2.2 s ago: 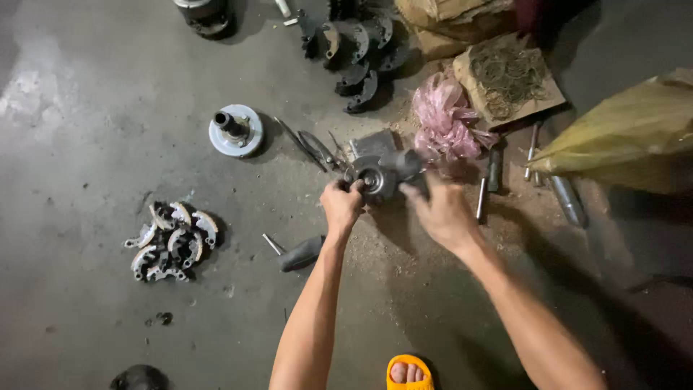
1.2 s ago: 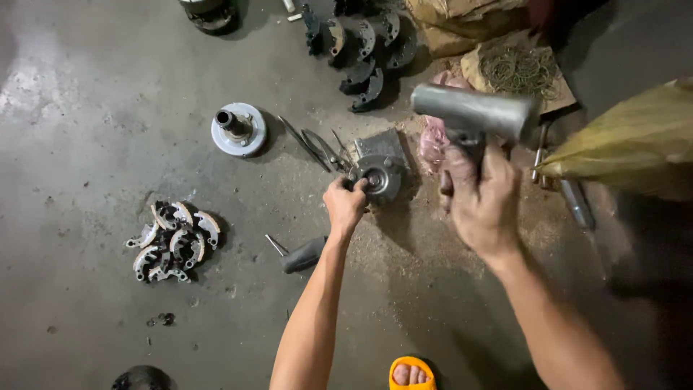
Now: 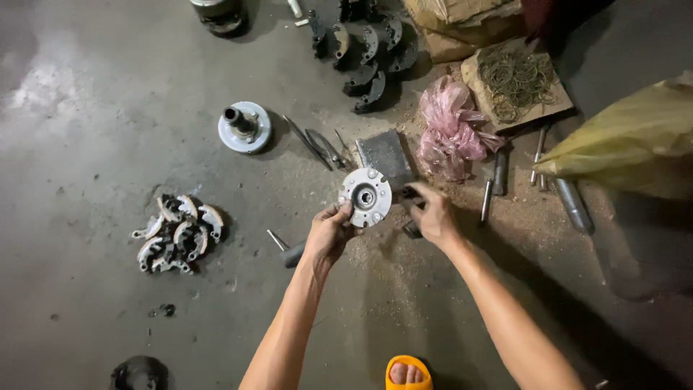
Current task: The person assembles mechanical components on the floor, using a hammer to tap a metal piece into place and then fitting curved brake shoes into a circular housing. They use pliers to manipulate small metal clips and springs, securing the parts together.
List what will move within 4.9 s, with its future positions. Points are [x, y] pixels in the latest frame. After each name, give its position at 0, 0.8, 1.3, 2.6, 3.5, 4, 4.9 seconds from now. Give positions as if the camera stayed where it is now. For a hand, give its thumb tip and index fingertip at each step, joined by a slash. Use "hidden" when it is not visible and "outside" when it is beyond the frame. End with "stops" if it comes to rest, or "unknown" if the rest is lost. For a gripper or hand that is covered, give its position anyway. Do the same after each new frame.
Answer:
metal hammer: [414, 225] [414, 225] [414, 225] [485, 192] [443, 162] [457, 151] [462, 266]
round clutch hub plate: [366, 197] [362, 224] [369, 197] [376, 202] [379, 202] [381, 204] [386, 215]
short metal punch: [406, 194] [386, 248] hidden [351, 202] [356, 205] [357, 207] hidden
left hand: [350, 200]/[351, 210] [345, 224]/[346, 233] [355, 201]/[347, 202] [366, 202]/[359, 209] [369, 203]/[363, 206] [371, 206]/[366, 211] [374, 217]/[370, 223]
right hand: [404, 203]/[399, 187] [371, 249]/[371, 242] [411, 203]/[415, 178] [465, 178]/[445, 194] [442, 185]/[442, 200] [446, 161]/[441, 172] [410, 204]/[400, 189]

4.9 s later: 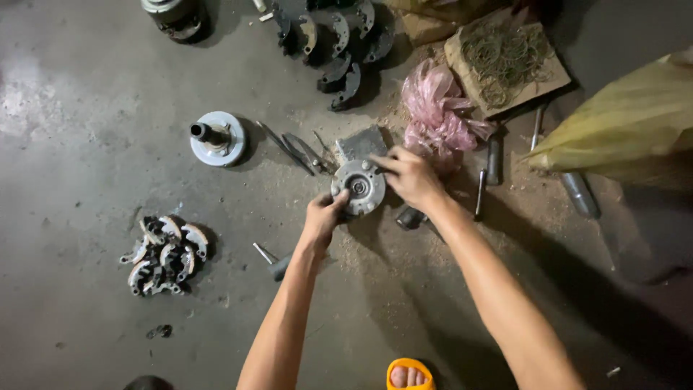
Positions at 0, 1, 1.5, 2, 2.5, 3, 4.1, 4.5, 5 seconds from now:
round clutch hub plate: [358, 187] [299, 234] [250, 354] [215, 372] outside outside [243, 325] stops
curved brake shoe: hidden hidden hidden [160, 325] [160, 325] [176, 305] [259, 327] [259, 329] [272, 317]
short metal punch: hidden [357, 215] [320, 244] stops
black tool with metal pin: [280, 268] [280, 268] [295, 312] [300, 283] [322, 256] stops
left hand: [347, 190]/[345, 197] [292, 235]/[288, 243] [239, 350]/[245, 360] [226, 374]/[228, 370] [218, 377]/[213, 376] outside [261, 330]/[247, 330] stops
right hand: [385, 173]/[372, 158] [358, 221]/[357, 209] [316, 295]/[316, 282] [322, 287]/[316, 277] [239, 324]/[234, 319] [197, 312]/[189, 307] [271, 331]/[248, 318] [267, 335]/[248, 317] [284, 320]/[259, 305]

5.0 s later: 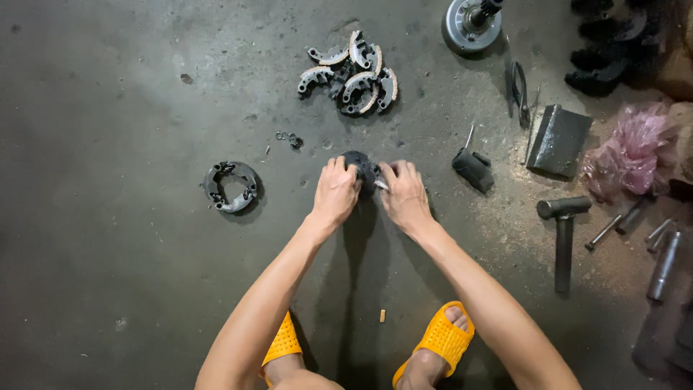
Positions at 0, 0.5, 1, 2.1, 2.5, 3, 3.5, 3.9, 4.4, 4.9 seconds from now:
round clutch hub plate: [358, 171] [360, 162] [363, 156] [359, 158] [360, 157] [360, 157] [360, 157] [366, 154] [363, 160] [360, 159]
curved brake shoe: [380, 182] [378, 179] [372, 178] [326, 136] stops
curved brake shoe: [315, 76] [315, 76] [322, 72] [380, 156] [376, 159] [374, 162] [400, 110] [381, 192] stops
curved brake shoe: [328, 55] [328, 55] [328, 55] [328, 55] [328, 55] [331, 55] [347, 66] [411, 164] [407, 174] [387, 158]
left hand: [361, 183]/[352, 175] [355, 175]/[355, 164] [320, 92]/[305, 77] [360, 167]/[349, 157] [360, 167]/[351, 159] [325, 88]/[322, 66] [351, 96]/[344, 74] [367, 162]/[353, 142] [360, 167]/[358, 159] [358, 164]/[360, 157]
right hand: [385, 192]/[382, 165] [385, 193]/[375, 171] [386, 189]/[386, 172] [378, 165]/[379, 142] [377, 168]/[376, 146] [377, 197]/[378, 171] [399, 158]/[381, 156] [407, 163]/[403, 154] [397, 183]/[402, 160] [379, 173]/[380, 150]

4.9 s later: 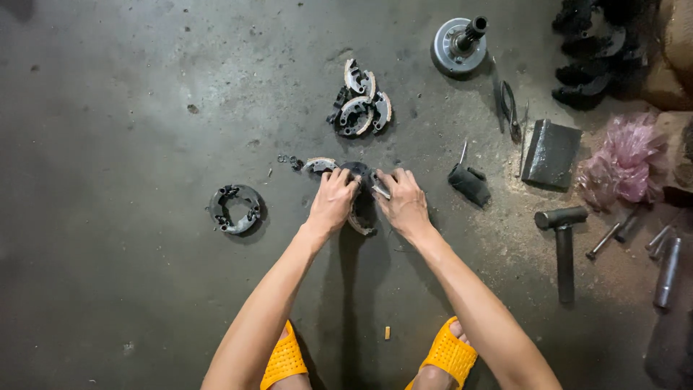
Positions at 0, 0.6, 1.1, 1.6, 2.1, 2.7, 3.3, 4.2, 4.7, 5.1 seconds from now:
round clutch hub plate: [358, 183] [363, 185] [360, 179] [363, 181] [365, 179] [365, 177] [382, 223] [394, 213] [380, 217] [389, 211]
curved brake shoe: [319, 165] [319, 165] [339, 165] [345, 171] [351, 166] hidden hidden hidden hidden hidden
curved brake shoe: [361, 224] [361, 224] [348, 208] [336, 193] [364, 197] hidden hidden hidden hidden hidden
curved brake shoe: [380, 186] [380, 169] [380, 169] [380, 171] [387, 171] hidden hidden hidden hidden hidden
left hand: [356, 188]/[358, 181] [357, 186]/[361, 177] [364, 191]/[344, 157] [334, 206]/[329, 207] [354, 207]/[335, 161] [366, 199]/[387, 164] [389, 270]/[374, 178] [400, 268]/[388, 165] [389, 253]/[385, 181] [395, 273]/[375, 162]
right hand: [377, 196]/[377, 174] [403, 167]/[408, 149] [409, 187]/[421, 164] [392, 189]/[391, 164] [399, 188]/[397, 161] [416, 179]/[419, 159] [411, 190]/[407, 176] [390, 263]/[401, 165] [432, 199]/[379, 176] [400, 252]/[400, 160]

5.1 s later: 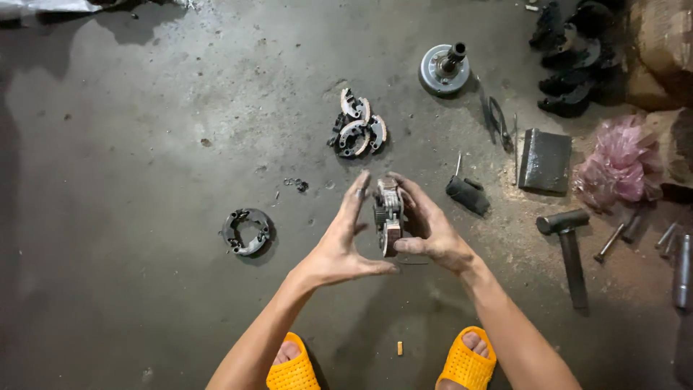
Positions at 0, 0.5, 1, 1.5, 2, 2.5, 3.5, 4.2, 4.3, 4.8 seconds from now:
round clutch hub plate: [386, 218] [383, 224] [381, 224] [363, 185] [363, 203] [365, 199] [366, 201] [383, 202] [384, 202] [375, 199]
left hand: [393, 272]/[368, 173] [391, 266]/[378, 180] [396, 264]/[372, 182] [377, 202]/[342, 166] [360, 233]/[345, 192] [362, 231]/[347, 190] [371, 227]/[351, 190] [380, 195]/[373, 191] [380, 201]/[376, 193] [372, 199]/[372, 194]
right hand: [396, 252]/[392, 172] [393, 266]/[397, 176] [386, 266]/[389, 176] [395, 213]/[394, 202] [377, 194]/[396, 182] [392, 205]/[384, 195] [383, 215]/[382, 206] [480, 167]/[479, 157] [497, 178]/[491, 168] [472, 189]/[474, 182]

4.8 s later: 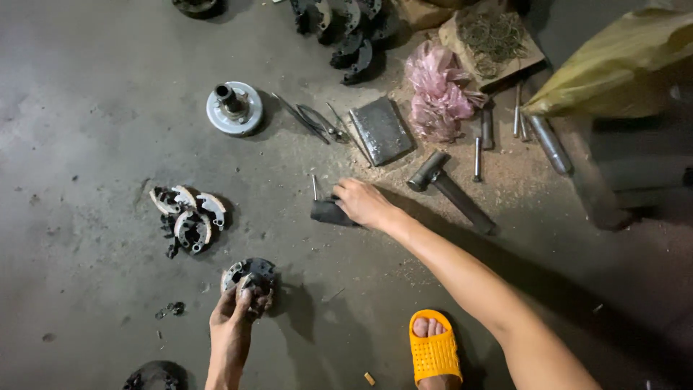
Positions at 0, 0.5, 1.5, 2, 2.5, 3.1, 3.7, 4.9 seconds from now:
round clutch hub plate: [253, 284] [257, 279] [221, 312] [228, 328] [231, 327] [240, 312] [239, 294] [251, 286]
dark pliers: [323, 124] [323, 124] [282, 221] [257, 294] [261, 293] [274, 287] [326, 176] [326, 176]
short metal punch: [337, 196] [425, 139] [421, 151] stops
left hand: [244, 294]/[248, 281] [230, 303]/[229, 297] [222, 321]/[219, 305] [230, 336]/[216, 329] [246, 333]/[233, 324] [255, 326]/[255, 321] [278, 329]/[270, 314] [266, 311]/[226, 287]
right hand: [341, 201]/[339, 194] [423, 152]/[429, 132] [268, 246]/[270, 240] [270, 302]/[242, 310] [255, 297]/[251, 303] [274, 302]/[266, 296] [279, 319]/[272, 325] [286, 297]/[266, 284]

